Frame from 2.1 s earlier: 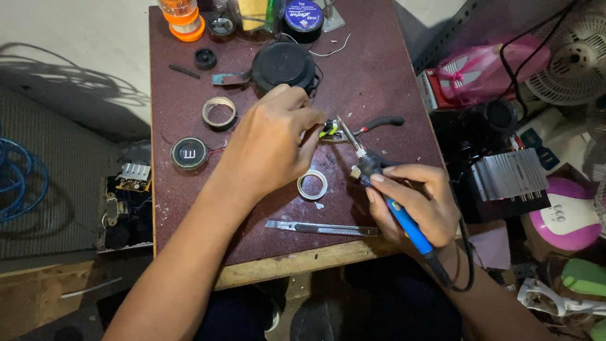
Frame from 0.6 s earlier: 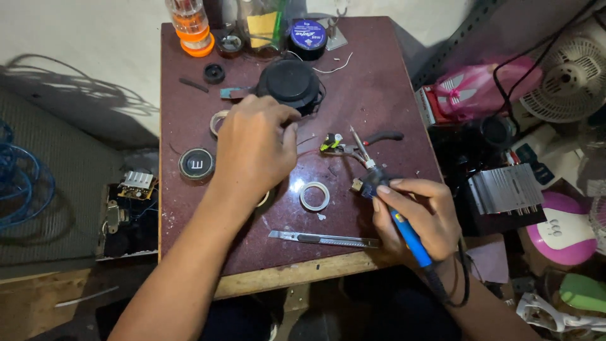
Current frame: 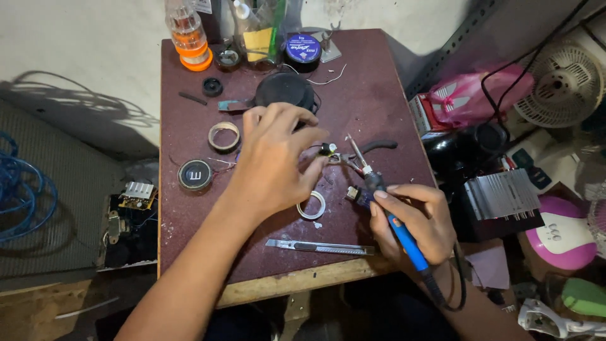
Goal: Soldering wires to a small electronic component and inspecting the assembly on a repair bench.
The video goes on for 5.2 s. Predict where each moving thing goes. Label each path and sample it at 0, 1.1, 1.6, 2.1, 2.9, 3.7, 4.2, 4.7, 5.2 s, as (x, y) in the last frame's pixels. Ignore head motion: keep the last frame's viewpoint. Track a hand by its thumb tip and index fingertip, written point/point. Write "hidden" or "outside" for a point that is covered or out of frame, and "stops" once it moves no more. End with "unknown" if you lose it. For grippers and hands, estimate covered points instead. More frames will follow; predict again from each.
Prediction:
blue and black soldering iron: (389, 212) (401, 205) (401, 205) (401, 204) (400, 203) (400, 202) (399, 202) (434, 115) (382, 60)
left hand: (319, 162)/(323, 141) (326, 156)/(330, 146) (328, 157)/(326, 142) (327, 159)/(330, 146) (327, 155)/(329, 150) (307, 149)/(321, 137) (317, 158)/(327, 140) (291, 136)/(300, 119) (276, 125)/(285, 114)
right hand: (374, 198)/(378, 190) (389, 191)/(391, 182) (387, 189)/(390, 181) (390, 190)/(392, 182) (388, 189)/(390, 181) (388, 188)/(390, 180) (387, 189)/(390, 181) (422, 106)/(421, 90) (369, 48)/(373, 39)

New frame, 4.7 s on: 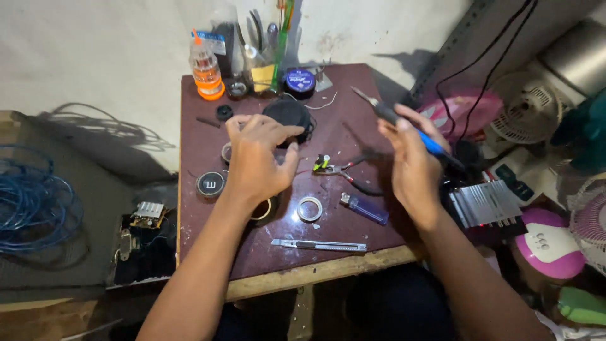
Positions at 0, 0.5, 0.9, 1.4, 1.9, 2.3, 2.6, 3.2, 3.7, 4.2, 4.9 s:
blue and black soldering iron: (407, 128) (367, 88) (354, 85) (354, 94) stops
left hand: (293, 148)/(301, 134) (282, 138)/(288, 129) (276, 134)/(282, 125) (274, 132)/(278, 124) (281, 136)/(283, 127) (304, 150)/(306, 131) (311, 176)/(314, 146) (312, 170)/(313, 156) (325, 170)/(325, 157) (320, 160)/(323, 150) (329, 164)/(331, 159)
right hand: (397, 121)/(396, 109) (355, 79)/(359, 72) (360, 76)/(358, 79) (380, 98)/(364, 105) (353, 135)/(353, 125) (359, 138)/(360, 131) (332, 170)/(333, 156) (322, 170)/(326, 163) (339, 175)/(334, 163) (349, 158)/(345, 144) (336, 166)/(337, 157)

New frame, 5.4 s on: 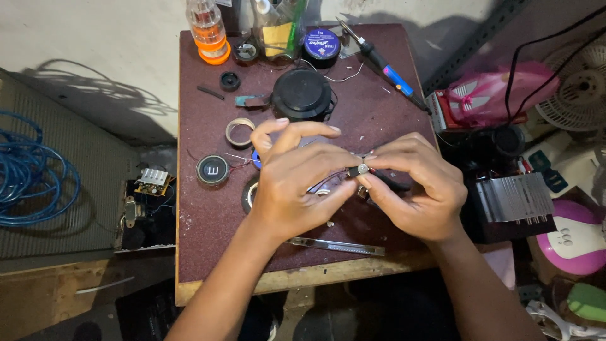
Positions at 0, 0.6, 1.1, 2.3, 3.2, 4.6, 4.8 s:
small green and black component with wires: (359, 169) (350, 168) (352, 155) (364, 157) (386, 146) (359, 180) (361, 183)
left hand: (355, 171)/(357, 170) (354, 176)/(356, 162) (357, 170)/(342, 131) (350, 156)/(358, 152) (335, 175)/(322, 125) (362, 193)/(358, 156) (348, 192)/(362, 161)
right hand: (360, 168)/(367, 163) (356, 168)/(359, 162) (356, 173)/(356, 154) (358, 158)/(370, 154) (386, 159)/(385, 138) (370, 178)/(364, 157) (371, 177)/(361, 154)

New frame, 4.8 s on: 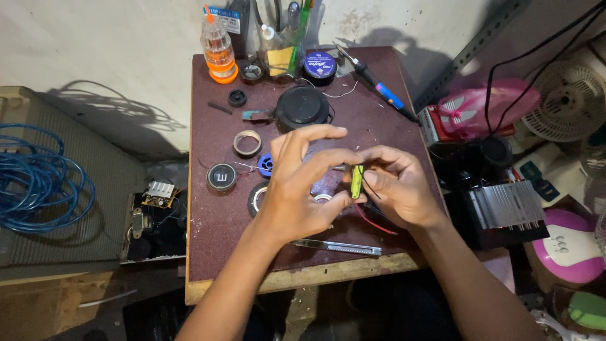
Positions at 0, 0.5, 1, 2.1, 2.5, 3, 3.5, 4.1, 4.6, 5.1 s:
small green and black component with wires: (357, 181) (363, 167) (366, 152) (362, 162) (362, 164) (357, 163) (363, 157) (362, 163) (360, 160) (365, 162)
left hand: (346, 190)/(357, 161) (363, 186)/(356, 146) (310, 152)/(297, 136) (348, 165)/(354, 165) (351, 173)/(352, 170) (345, 166)/(350, 168) (316, 145)/(337, 162) (349, 175)/(357, 150) (321, 161)/(331, 132) (284, 150)/(300, 123)
right hand: (366, 178)/(357, 159) (371, 172)/(369, 149) (366, 159)/(374, 146) (364, 157)/(365, 153) (366, 157)/(365, 153) (356, 160)/(356, 156) (369, 155)/(364, 148) (360, 167)/(362, 156) (359, 167)/(361, 155) (364, 166)/(372, 152)

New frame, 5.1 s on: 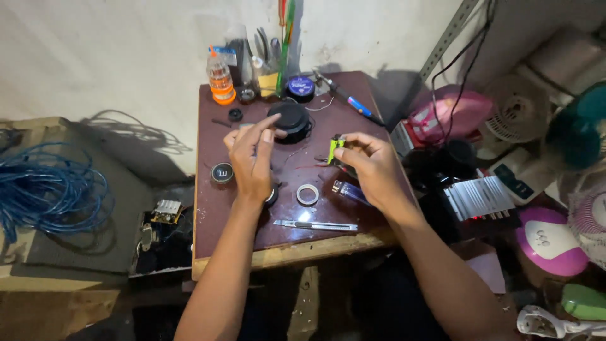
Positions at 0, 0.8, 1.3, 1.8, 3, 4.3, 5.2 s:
small green and black component with wires: (335, 149) (328, 139) (331, 141) (331, 148) (324, 161) stops
left hand: (268, 133)/(280, 115) (270, 158)/(278, 137) (288, 154)/(279, 135) (320, 156)/(314, 129) (314, 155)/(320, 157) (321, 161)/(325, 161) (320, 159)/(325, 164)
right hand: (334, 151)/(340, 141) (328, 142)/(330, 131) (330, 145)/(331, 133) (329, 154)/(331, 141) (327, 166)/(330, 154) stops

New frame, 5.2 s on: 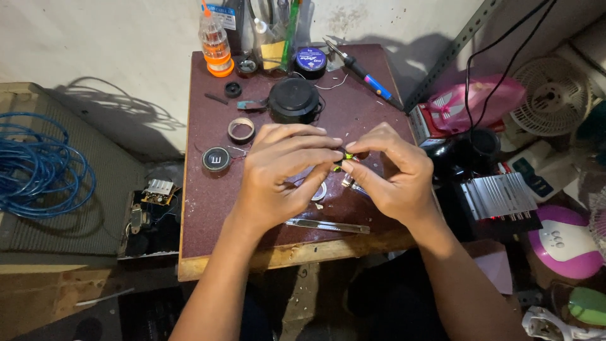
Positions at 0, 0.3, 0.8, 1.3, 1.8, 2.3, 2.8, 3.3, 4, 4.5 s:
left hand: (334, 156)/(341, 163) (333, 158)/(338, 167) (319, 177)/(338, 170) (340, 163)/(337, 154) (323, 158)/(335, 154) (325, 153)/(336, 153) (337, 155)/(338, 150) (336, 156)/(339, 154) (341, 164)/(340, 150) (338, 159)/(337, 151)

